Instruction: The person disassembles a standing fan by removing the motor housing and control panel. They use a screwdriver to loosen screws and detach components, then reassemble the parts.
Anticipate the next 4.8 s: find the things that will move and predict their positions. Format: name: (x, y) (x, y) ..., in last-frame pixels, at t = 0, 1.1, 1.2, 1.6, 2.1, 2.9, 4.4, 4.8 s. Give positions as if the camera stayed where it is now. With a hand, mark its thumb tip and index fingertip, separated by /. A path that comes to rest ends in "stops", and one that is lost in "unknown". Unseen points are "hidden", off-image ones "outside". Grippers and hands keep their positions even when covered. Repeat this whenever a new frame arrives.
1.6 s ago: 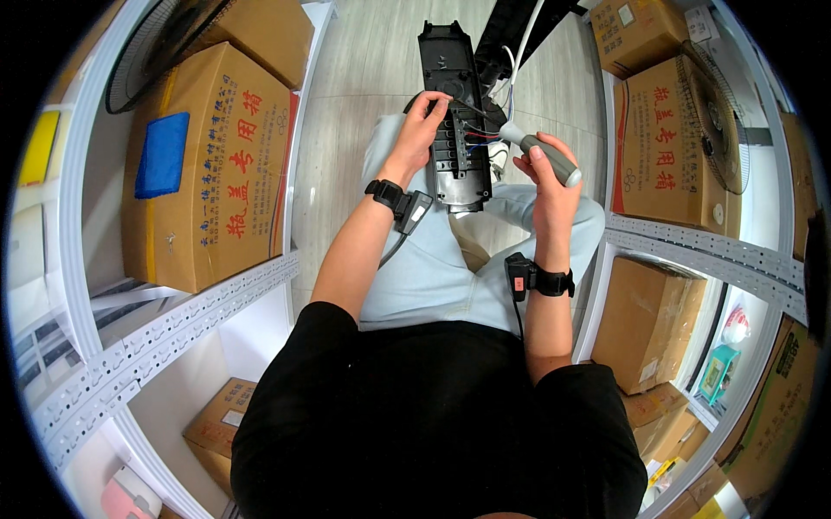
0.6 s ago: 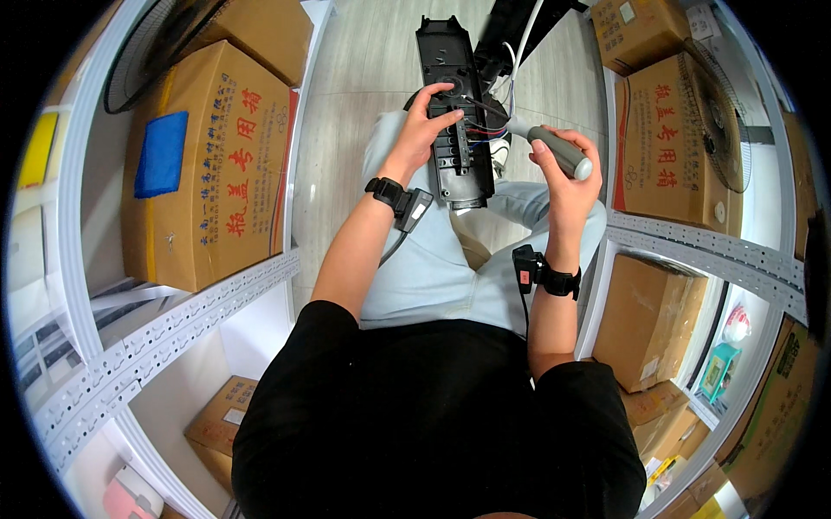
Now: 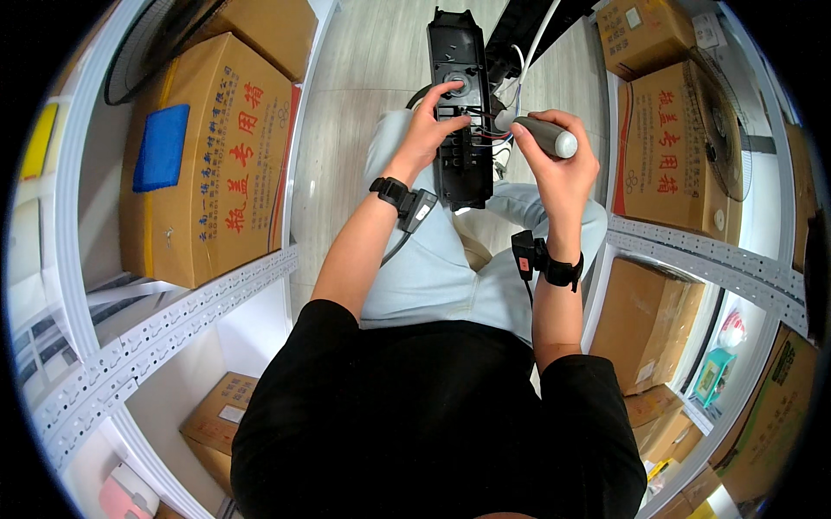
gray-handled screwdriver: (523, 127) (503, 98) (505, 98) (508, 97) (515, 101) (505, 102) (514, 97) (512, 101)
right hand: (515, 127)/(538, 119) (502, 94)/(522, 64) (504, 98)/(525, 66) (507, 92)/(533, 56) (514, 86)/(543, 61) (508, 98)/(524, 70) (516, 95)/(543, 77) (516, 97)/(545, 81)

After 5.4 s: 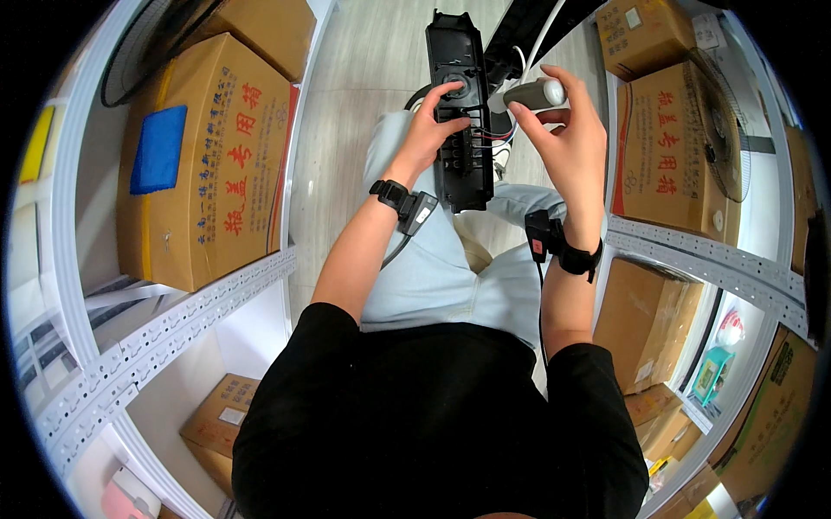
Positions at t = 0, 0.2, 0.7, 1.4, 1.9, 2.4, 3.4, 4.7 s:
gray-handled screwdriver: (514, 99) (507, 103) (510, 103) (508, 105) (508, 105) (510, 106) (517, 74) (531, 115)
left hand: (471, 125)/(464, 86) (469, 124)/(462, 86) (470, 123)/(461, 85) (470, 124)/(461, 86) (469, 125)/(461, 86) (470, 124)/(462, 85) (470, 120)/(462, 85) (451, 100)/(458, 97)
right hand: (512, 102)/(542, 78) (510, 108)/(536, 82) (507, 104)/(541, 94) (505, 104)/(535, 91) (506, 105)/(533, 91) (507, 104)/(535, 95) (517, 81)/(544, 72) (554, 116)/(566, 110)

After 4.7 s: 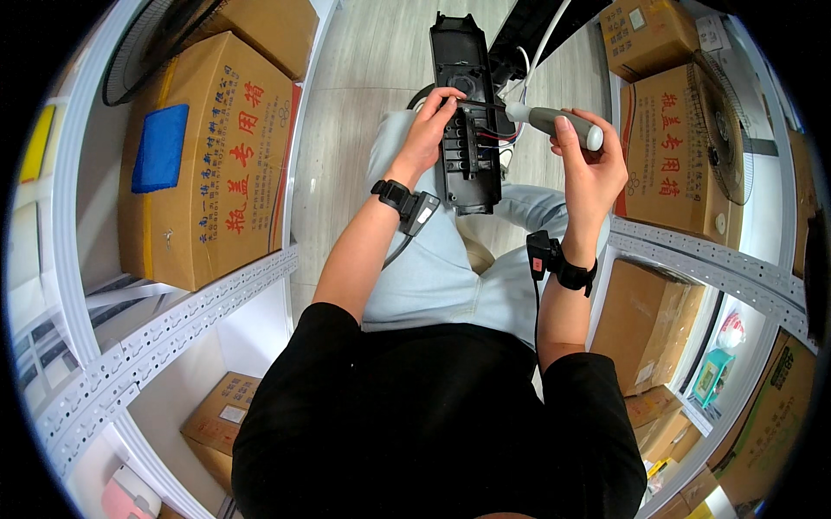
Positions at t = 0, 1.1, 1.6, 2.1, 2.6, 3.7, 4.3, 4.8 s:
gray-handled screwdriver: (536, 117) (547, 119) (551, 118) (540, 119) (545, 122) (550, 125) (543, 174) (524, 176)
left hand: (455, 100)/(462, 98) (460, 107)/(460, 100) (460, 104)/(458, 97) (462, 106)/(460, 97) (455, 102)/(454, 94) (464, 109)/(459, 88) (468, 114)/(445, 71) (468, 114)/(446, 73)
right hand: (559, 118)/(571, 112) (588, 118)/(585, 119) (590, 120)/(592, 121) (574, 121)/(579, 118) (582, 126)/(586, 123) (583, 134)/(591, 125) (561, 175)/(579, 163) (529, 186)/(547, 164)

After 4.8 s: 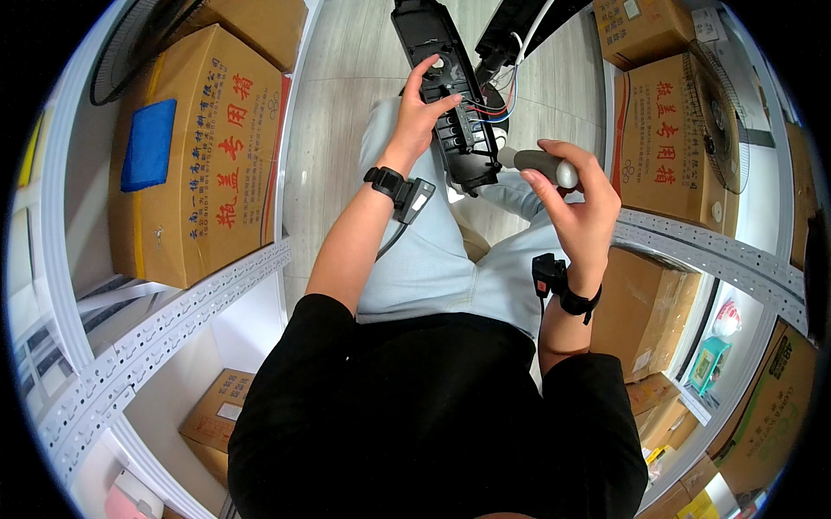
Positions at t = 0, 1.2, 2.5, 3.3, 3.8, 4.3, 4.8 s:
right hand: (526, 170)/(545, 149) (526, 161)/(550, 131) (525, 162)/(557, 132) (519, 173)/(548, 137) (512, 171)/(535, 140) (521, 173)/(546, 142) (522, 172)/(545, 139)

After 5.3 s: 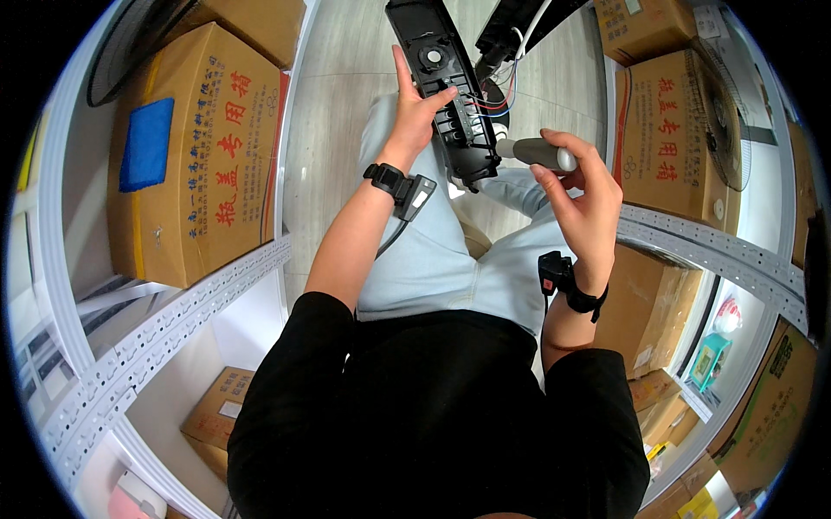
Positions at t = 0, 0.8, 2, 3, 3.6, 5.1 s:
gray-handled screwdriver: (521, 151) (519, 151) (527, 147) (526, 151) (530, 147) (507, 102)
left hand: (455, 92)/(402, 49) (454, 89)/(435, 61) (451, 88)/(440, 61) stops
right hand: (526, 170)/(553, 136) (526, 166)/(555, 137) (539, 161)/(560, 135) (536, 164)/(558, 139) (545, 160)/(566, 138) (509, 113)/(544, 92)

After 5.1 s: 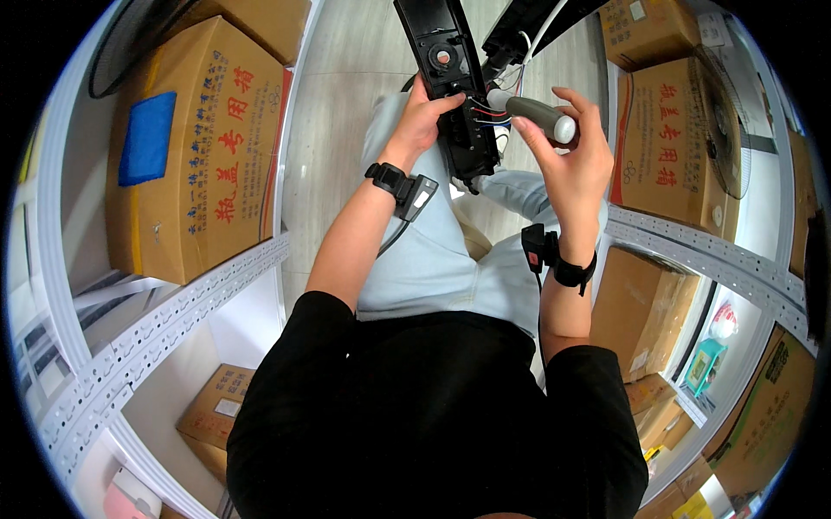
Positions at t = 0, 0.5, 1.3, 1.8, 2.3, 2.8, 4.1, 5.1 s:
black fan control panel: (451, 86) (451, 87) (429, 81) (420, 80) (413, 78) (429, 86) (433, 86) (423, 85)
gray-handled screwdriver: (515, 106) (519, 101) (581, 133) (506, 110) (501, 102) (512, 113) (485, 75) (470, 79)
left hand: (465, 97)/(450, 65) (466, 98)/(452, 65) (438, 89)/(422, 61) (425, 91)/(417, 63) (419, 90)/(409, 61) (429, 97)/(432, 79) (432, 99)/(438, 81) (425, 99)/(432, 80)
right hand: (517, 118)/(552, 97) (522, 109)/(555, 98) (595, 107)/(599, 110) (493, 107)/(498, 105) (487, 100)/(490, 104) (499, 84)/(494, 86) (480, 90)/(480, 72) (471, 100)/(468, 82)

